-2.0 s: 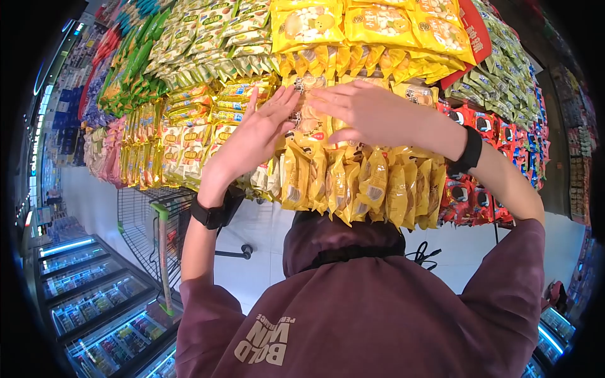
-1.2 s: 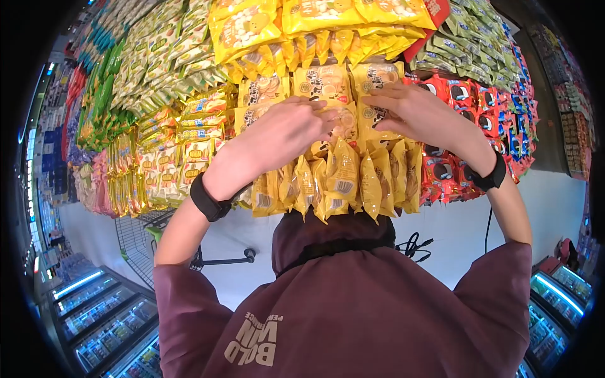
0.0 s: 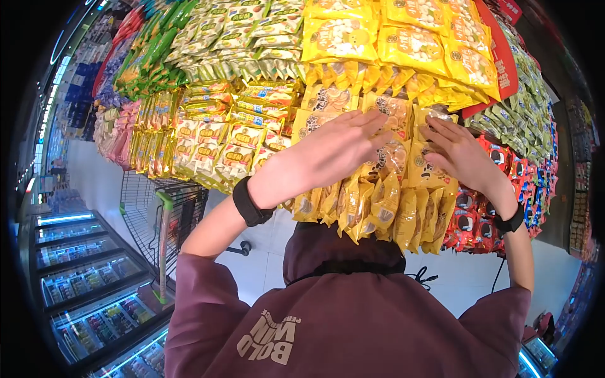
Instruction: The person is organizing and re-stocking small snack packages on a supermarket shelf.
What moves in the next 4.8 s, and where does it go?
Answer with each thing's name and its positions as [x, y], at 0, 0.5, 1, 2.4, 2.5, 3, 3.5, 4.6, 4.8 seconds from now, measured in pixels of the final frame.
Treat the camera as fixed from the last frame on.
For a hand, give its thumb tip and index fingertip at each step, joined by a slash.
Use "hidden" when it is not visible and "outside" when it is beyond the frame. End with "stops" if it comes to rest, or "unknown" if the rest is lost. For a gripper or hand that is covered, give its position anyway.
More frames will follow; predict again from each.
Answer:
yellow snack packet: hidden hidden hidden hidden hidden hidden hidden [168, 204] [151, 208]
left hand: [372, 155]/[390, 130] [254, 220]/[254, 190] [221, 284]/[216, 275] [133, 231]/[137, 230] [136, 220]/[139, 220] [167, 210]/[169, 210] [177, 220]/[177, 222] [152, 223]/[155, 222] [136, 222]/[138, 220]
right hand: [430, 157]/[428, 129] [366, 176]/[359, 140] [204, 278]/[189, 263] [149, 225]/[148, 223] [136, 221]/[137, 220] [170, 207]/[173, 205] [195, 199]/[196, 199] [166, 207]/[169, 203] [148, 209]/[153, 206]

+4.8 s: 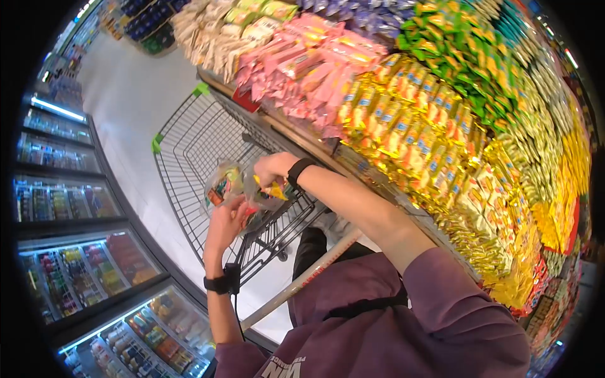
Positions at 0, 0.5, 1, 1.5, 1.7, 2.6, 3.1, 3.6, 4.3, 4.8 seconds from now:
yellow snack packet: [271, 188] [362, 219] [449, 243] [458, 244] [461, 239] [458, 251] [461, 250] [467, 249] [457, 249] [446, 249]
left hand: [246, 205]/[242, 198] [313, 222]/[292, 197] [451, 249]/[447, 225] [455, 255]/[452, 227] [453, 250]/[447, 227] [446, 256]/[453, 253] [441, 261]/[453, 260] [446, 290]/[469, 275] [459, 260]/[449, 233] [450, 259]/[443, 239]
right hand: [268, 188]/[272, 185] [386, 230]/[389, 226] [469, 230]/[465, 219] [475, 222]/[469, 221] [481, 215]/[472, 215] [457, 248]/[466, 241] [461, 242]/[474, 230] [463, 239]/[471, 217] [472, 238]/[475, 221] [462, 241]/[461, 227]

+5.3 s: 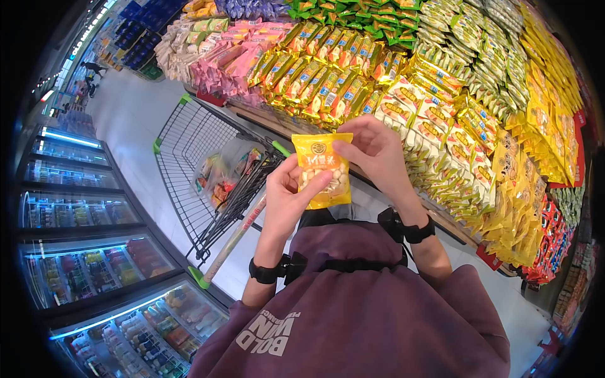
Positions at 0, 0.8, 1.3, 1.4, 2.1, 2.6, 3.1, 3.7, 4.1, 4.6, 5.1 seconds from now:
yellow snack packet: [322, 169] [246, 210] [248, 241] [249, 241] [270, 244] [263, 250] [273, 245] [375, 227] [485, 213] [533, 227] [570, 172]
left hand: [328, 174]/[323, 153] [254, 216]/[245, 199] [242, 245]/[240, 230] [244, 245]/[243, 231] [269, 251]/[263, 245] [262, 256]/[257, 252] [264, 249]/[262, 229] [364, 232]/[366, 215] [475, 209]/[475, 190] [526, 222]/[529, 196] [557, 192]/[568, 170]
right hand: [337, 147]/[339, 133] [260, 233]/[262, 214] [259, 242]/[264, 227] [259, 244]/[265, 227] [278, 257]/[283, 256] [271, 261]/[277, 257] [278, 256]/[289, 223] [375, 242]/[391, 220] [488, 230]/[508, 204] [530, 244]/[545, 226] [566, 185]/[572, 168]

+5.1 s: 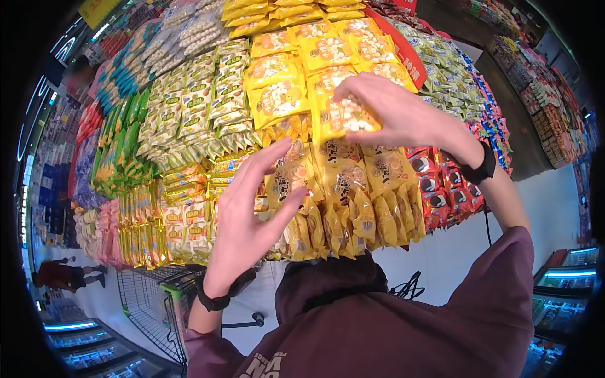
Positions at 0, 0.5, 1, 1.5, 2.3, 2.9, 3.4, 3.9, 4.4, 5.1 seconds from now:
yellow snack packet: [344, 112] [334, 83] [334, 79] [334, 79] [335, 77] [338, 73] [339, 80] stops
left hand: [299, 191]/[290, 146] [334, 102]/[331, 74] [330, 94]/[326, 66] [326, 94]/[323, 68] [343, 97]/[320, 52] [344, 97]/[324, 51] [325, 98]/[326, 85] [320, 100]/[319, 95] [273, 249]/[281, 240] [193, 316]/[180, 303]
right hand: [353, 135]/[343, 101] [347, 93]/[340, 71] [348, 88]/[337, 65] [353, 90]/[341, 66] [349, 89]/[338, 53] [358, 85]/[350, 51] [367, 93]/[368, 85] [366, 91]/[374, 90] [410, 177]/[408, 164] [279, 319]/[268, 313]

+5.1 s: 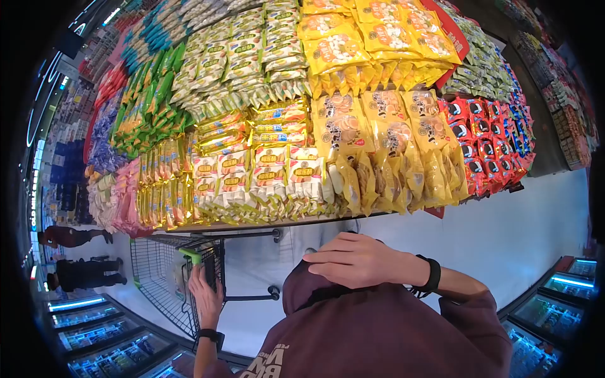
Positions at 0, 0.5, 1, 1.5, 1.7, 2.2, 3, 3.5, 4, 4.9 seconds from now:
shopping cart with green corners: [175, 279] [164, 293] [167, 300] [175, 306] [178, 306] [184, 304] [202, 308] [228, 313] [243, 324] [240, 301]
left hand: [215, 281]/[203, 267] [208, 293]/[198, 289] [213, 293]/[203, 291] [226, 299]/[216, 298] [231, 300]/[222, 299] [245, 303]/[235, 301] [261, 308]/[250, 304] [293, 310]/[279, 304] [249, 278]/[251, 280] [276, 260]/[271, 263]
right hand: [329, 274]/[318, 266] [285, 301]/[279, 297] [278, 318]/[272, 313] outside outside outside [250, 305]/[245, 297] [287, 311]/[280, 300] [322, 308]/[315, 300] [285, 287]/[281, 282]

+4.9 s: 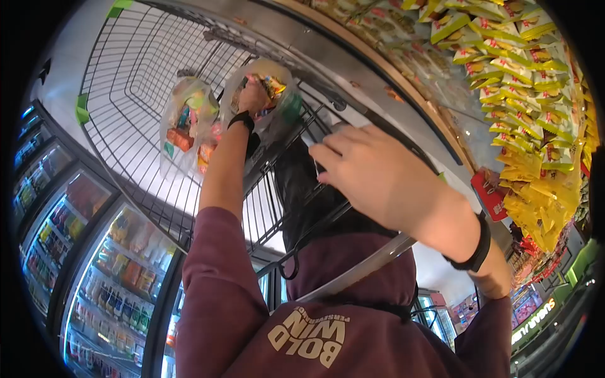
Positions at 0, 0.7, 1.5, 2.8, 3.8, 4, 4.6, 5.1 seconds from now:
shopping cart with green corners: [208, 132] [208, 132] [208, 132] [208, 132] [97, 110] [90, 104] [75, 83] [72, 56]
pink wafer packet: hidden [235, 124] [547, 296] [553, 320] hidden hidden hidden hidden
left hand: [262, 88]/[250, 88] [249, 108]/[253, 111] [544, 315]/[560, 291] [540, 327]/[562, 324] [296, 149]/[293, 83] [268, 138]/[261, 78] [182, 79]/[173, 48] [148, 34]/[143, 12]
right hand: [335, 174]/[331, 157] [398, 243]/[396, 206] [529, 293]/[549, 281] [547, 303]/[570, 303] unknown

